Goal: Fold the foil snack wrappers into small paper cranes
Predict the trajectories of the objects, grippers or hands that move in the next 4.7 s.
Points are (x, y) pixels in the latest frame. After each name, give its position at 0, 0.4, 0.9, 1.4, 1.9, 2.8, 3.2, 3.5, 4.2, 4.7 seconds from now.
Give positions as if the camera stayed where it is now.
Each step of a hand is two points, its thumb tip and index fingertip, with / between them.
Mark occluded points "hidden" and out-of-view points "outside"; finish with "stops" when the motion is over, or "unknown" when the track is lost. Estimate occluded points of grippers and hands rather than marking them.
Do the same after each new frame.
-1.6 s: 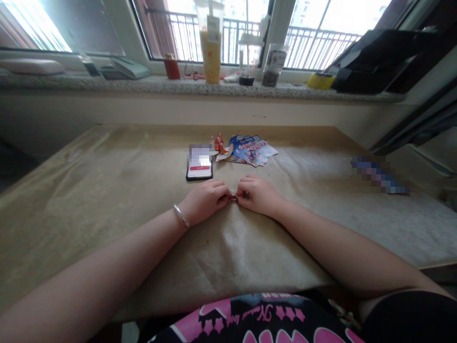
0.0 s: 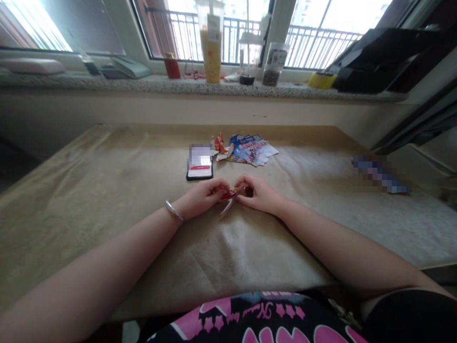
red foil wrapper crane: (229, 195) (233, 193) (233, 194) (234, 195) (234, 195) (233, 196) (230, 190) (230, 190) (230, 189) (228, 185)
left hand: (226, 192)/(228, 195) (231, 197)/(232, 195) (232, 197)/(232, 198) (232, 200)/(234, 199) (230, 202)/(232, 197) (230, 194)/(229, 196) (230, 192)/(225, 195) (231, 190)/(228, 194) (231, 192)/(226, 194) (222, 188)/(222, 178)
right hand: (237, 199)/(235, 191) (238, 196)/(236, 194) (237, 196)/(237, 197) (240, 201)/(238, 199) (239, 198)/(239, 196) (236, 195)/(238, 197) (232, 196)/(236, 193) (231, 194)/(238, 195) (232, 190)/(236, 192) (237, 191)/(236, 188)

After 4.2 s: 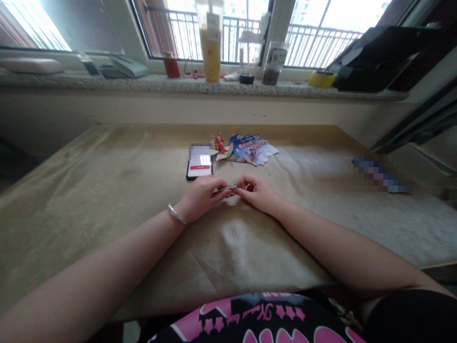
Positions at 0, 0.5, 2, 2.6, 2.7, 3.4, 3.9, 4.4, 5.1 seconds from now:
left hand: (231, 193)/(226, 194) (222, 188)/(222, 178) (227, 186)/(229, 179) (230, 191)/(231, 184) (230, 190)/(229, 184) (229, 187)/(226, 187) (228, 190)/(230, 181) (230, 192)/(230, 188) (229, 190)/(229, 189)

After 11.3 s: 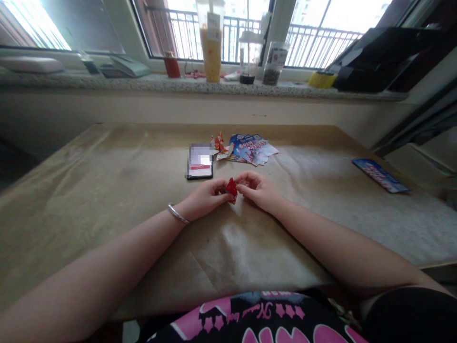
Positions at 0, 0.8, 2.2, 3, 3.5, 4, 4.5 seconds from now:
right hand: (234, 188)/(234, 183) (239, 195)/(236, 193) (237, 191)/(234, 193) (237, 188)/(234, 186) (239, 190)/(238, 192) (238, 191)/(235, 193) (235, 190)/(234, 192)

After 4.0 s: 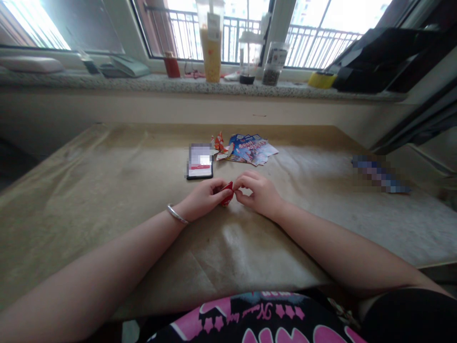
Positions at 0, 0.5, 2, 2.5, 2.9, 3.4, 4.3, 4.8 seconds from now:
left hand: (234, 192)/(229, 198) (232, 189)/(226, 192) (234, 189)/(228, 192) (232, 189)/(227, 192) (233, 189)/(228, 193) (232, 191)/(226, 195) (233, 188)/(227, 192) (234, 186)/(230, 188)

